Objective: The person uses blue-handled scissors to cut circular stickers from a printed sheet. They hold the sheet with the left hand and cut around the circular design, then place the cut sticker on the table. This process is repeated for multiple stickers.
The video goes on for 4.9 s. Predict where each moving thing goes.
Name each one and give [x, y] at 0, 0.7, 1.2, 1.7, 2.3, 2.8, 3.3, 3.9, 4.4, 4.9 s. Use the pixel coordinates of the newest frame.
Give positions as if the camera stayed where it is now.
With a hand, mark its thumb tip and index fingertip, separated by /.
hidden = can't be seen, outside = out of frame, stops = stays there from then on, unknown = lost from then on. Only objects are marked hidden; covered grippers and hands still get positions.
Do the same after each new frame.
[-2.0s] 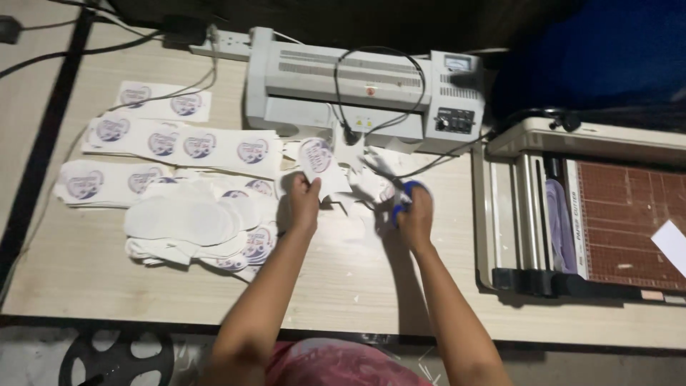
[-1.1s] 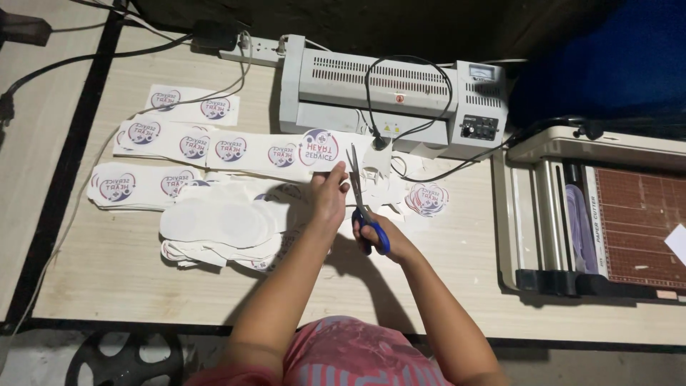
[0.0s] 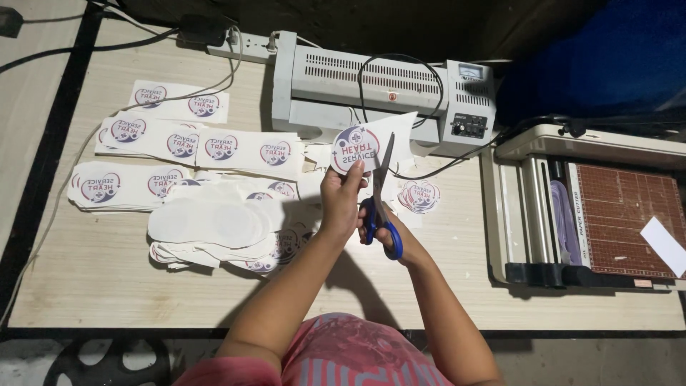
blue-handled scissors: [377, 204] [377, 204] [378, 202] [377, 199] [379, 197] [378, 195] [374, 194] [387, 171] [370, 197] [363, 202]
round Heart Service sticker: [358, 150] [355, 151] [359, 156] [356, 152] [356, 155] [353, 156] [345, 152] [358, 184] [336, 160] [335, 157]
left hand: [359, 164]/[363, 163] [357, 163]/[360, 160] [360, 164]/[361, 164] [355, 159]/[356, 160] [354, 162]/[355, 156] [348, 161]/[349, 162] [335, 154]/[337, 160] [355, 175]/[353, 173] [341, 163]/[343, 155] [339, 161]/[342, 151]
right hand: [384, 235]/[361, 213] [367, 229]/[365, 220] [375, 230]/[364, 217] [365, 224]/[367, 217] [372, 222]/[368, 215] [379, 225]/[367, 213] [366, 222]/[364, 214] [366, 192]/[363, 191] [375, 224]/[356, 213] [369, 238]/[349, 216]

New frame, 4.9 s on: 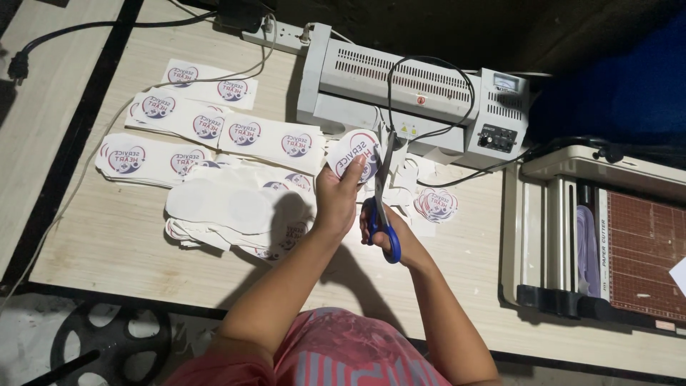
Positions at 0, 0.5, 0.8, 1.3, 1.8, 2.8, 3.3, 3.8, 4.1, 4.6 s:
round Heart Service sticker: [355, 155] [356, 154] [356, 153] [356, 152] [361, 161] [358, 162] [355, 154] [358, 160] [357, 159] [364, 166]
right hand: [380, 240]/[362, 216] [375, 233]/[366, 221] [373, 230]/[371, 222] [371, 232]/[373, 222] [387, 234]/[380, 222] [391, 240]/[382, 227] [378, 238]/[381, 226] [386, 244]/[384, 229] [383, 249]/[389, 232] [394, 246]/[380, 232]

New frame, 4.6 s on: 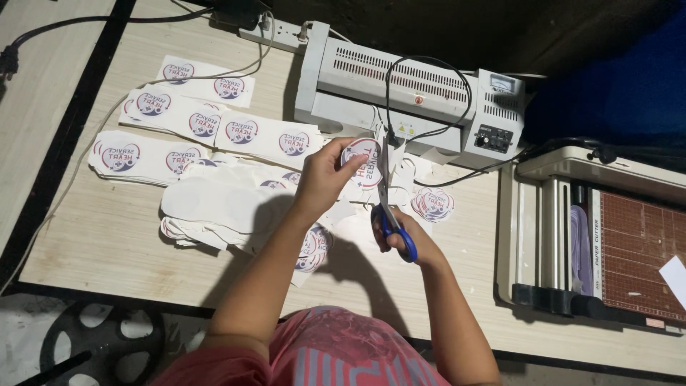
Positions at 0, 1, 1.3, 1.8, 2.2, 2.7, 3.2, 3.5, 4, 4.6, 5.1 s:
blue-handled scissors: [385, 204] [384, 202] [386, 202] [387, 204] [386, 204] [393, 202] [476, 207] [477, 196] [467, 186] [444, 195] [378, 184]
round Heart Service sticker: [363, 164] [363, 167] [366, 172] [360, 169] [358, 170] [362, 186] [430, 209] [433, 205] [429, 198] [433, 206] [433, 206]
left hand: [365, 160]/[363, 145] [364, 161]/[363, 144] [369, 168]/[369, 146] [359, 158]/[356, 145] [357, 158]/[355, 146] [371, 190]/[359, 172] [431, 211]/[427, 205] [440, 205]/[444, 198] [438, 206]/[445, 198] [406, 198]/[409, 192] [360, 199]/[352, 180]
right hand: [393, 243]/[378, 230] [378, 236]/[375, 225] [389, 238]/[378, 224] [384, 239]/[382, 228] [382, 238]/[382, 231] [390, 216]/[376, 209] [457, 207]/[465, 210] [459, 199]/[467, 202] [458, 201]/[467, 194] [435, 208]/[445, 197] [382, 200]/[384, 175]

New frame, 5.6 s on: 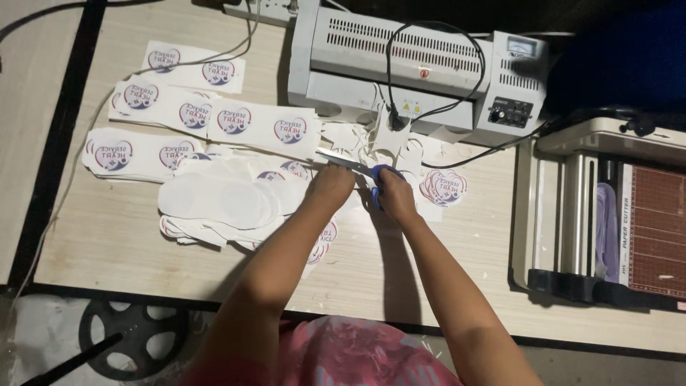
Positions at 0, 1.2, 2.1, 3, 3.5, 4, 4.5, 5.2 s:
blue-handled scissors: [367, 172] [363, 175] [379, 161] [402, 163] [472, 162] [398, 215] [372, 210] [376, 208]
Heart Service sticker on paper strip: [348, 174] [354, 180] [350, 184] [361, 155] [371, 165] [352, 134] [367, 142] [367, 145]
left hand: [344, 179]/[345, 177] [340, 186]/[342, 184] [330, 169]/[335, 168] [348, 167]/[347, 162] [353, 170]/[353, 168] [335, 149]/[333, 154] [354, 162]/[351, 169] [354, 164]/[352, 169]
right hand: [380, 189]/[381, 176] [378, 188]/[379, 179] [379, 181]/[389, 172] [376, 178]/[384, 170] [449, 183]/[457, 174] [387, 240]/[384, 219] [372, 252]/[353, 222] [374, 246]/[359, 221]

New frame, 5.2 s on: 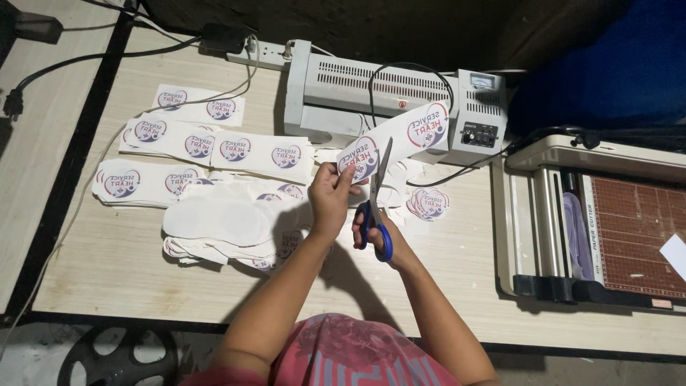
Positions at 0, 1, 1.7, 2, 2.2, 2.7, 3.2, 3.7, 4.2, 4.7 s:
blue-handled scissors: [373, 204] [374, 205] [381, 207] [384, 209] [385, 209] [379, 218] [400, 181] [381, 211] [372, 214] [379, 214]
Heart Service sticker on paper strip: [360, 159] [358, 162] [355, 167] [357, 173] [356, 173] [344, 177] [363, 199] [353, 168] stops
left hand: [352, 167]/[351, 172] [349, 168]/[352, 169] [342, 163]/[344, 158] [347, 169]/[350, 165] [346, 166]/[349, 162] [337, 166]/[340, 156] [363, 184]/[358, 165] [350, 173]/[352, 163] stops
right hand: [374, 232]/[358, 220] [373, 233]/[363, 224] [374, 235]/[373, 227] [388, 239]/[377, 228] [384, 238]/[379, 230] [377, 245]/[379, 240] [374, 206]/[376, 199] [388, 250]/[364, 226] [381, 258]/[358, 234] [378, 255]/[374, 237]

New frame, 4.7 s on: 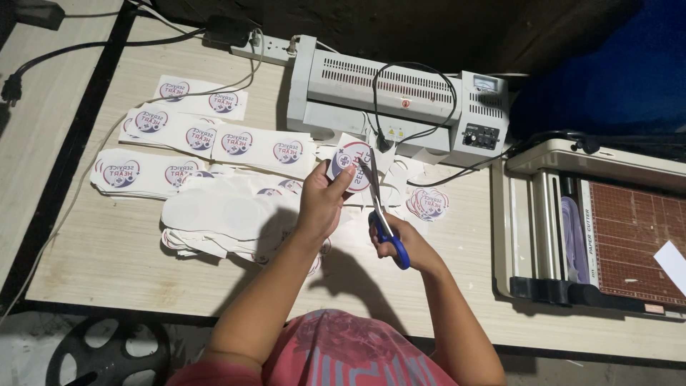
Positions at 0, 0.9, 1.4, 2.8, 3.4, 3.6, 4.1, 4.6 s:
Heart Service sticker on paper strip: [352, 165] [366, 174] [356, 169] [354, 174] [346, 168] [354, 175] [347, 167] [357, 172]
left hand: [350, 168]/[353, 162] [365, 178]/[368, 174] [354, 172]/[354, 165] [350, 171]/[352, 171] [337, 162]/[341, 161] [348, 169]/[348, 171] [342, 158]/[339, 149] [345, 160]/[348, 145]
right hand: [378, 253]/[374, 235] [391, 247]/[365, 231] [382, 249]/[372, 233] [382, 248]/[371, 233] [370, 252]/[370, 238] [386, 251]/[370, 237] [374, 245]/[373, 236] [380, 245]/[375, 234]

